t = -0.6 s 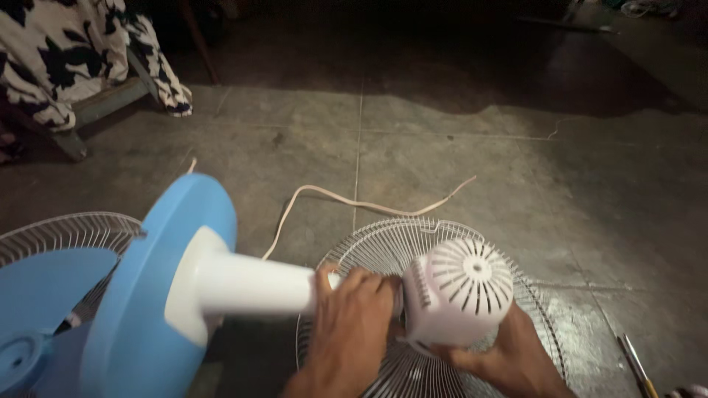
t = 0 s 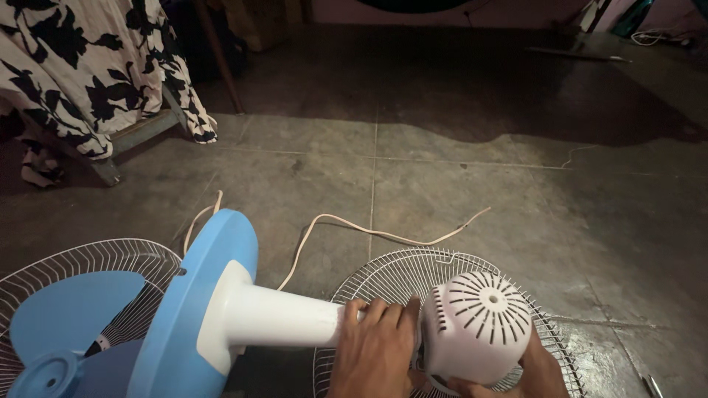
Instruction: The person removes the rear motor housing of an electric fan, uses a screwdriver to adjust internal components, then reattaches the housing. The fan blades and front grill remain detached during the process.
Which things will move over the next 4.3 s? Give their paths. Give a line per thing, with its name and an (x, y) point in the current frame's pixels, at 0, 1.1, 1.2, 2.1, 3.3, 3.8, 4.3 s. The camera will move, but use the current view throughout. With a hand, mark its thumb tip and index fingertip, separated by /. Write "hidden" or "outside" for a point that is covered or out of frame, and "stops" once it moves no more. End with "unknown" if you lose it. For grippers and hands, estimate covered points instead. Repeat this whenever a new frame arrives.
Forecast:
blue and white table fan body: (297, 318) (291, 311) (292, 311) (286, 297) (289, 302) (292, 299) (297, 299)
left hand: (402, 376)/(406, 301) (404, 368)/(405, 296) (427, 366)/(427, 288) (377, 373)/(380, 294) (384, 369)/(377, 293) (390, 363)/(378, 307) (425, 370)/(417, 331)
right hand: (451, 377)/(460, 310) (462, 387)/(471, 315) (463, 390)/(472, 317) (453, 393)/(469, 324) outside outside (693, 377)/(668, 368)

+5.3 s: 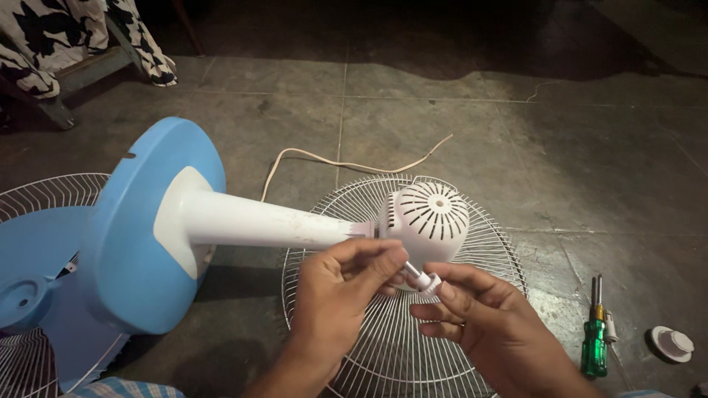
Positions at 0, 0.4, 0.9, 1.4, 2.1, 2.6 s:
bolt with white plastic knob: (421, 279) (386, 261) (344, 242) (332, 230) (351, 245) (362, 252)
left hand: (397, 257)/(403, 248) (375, 249)/(376, 228) (332, 235)/(339, 221) (323, 229)/(325, 220) (352, 236)/(349, 219) (343, 240)/(356, 231)
right hand: (448, 287)/(426, 272) (412, 272)/(392, 261) (367, 256)/(351, 243) (341, 249)/(334, 236) (354, 265)/(341, 269) (362, 259)/(350, 269)

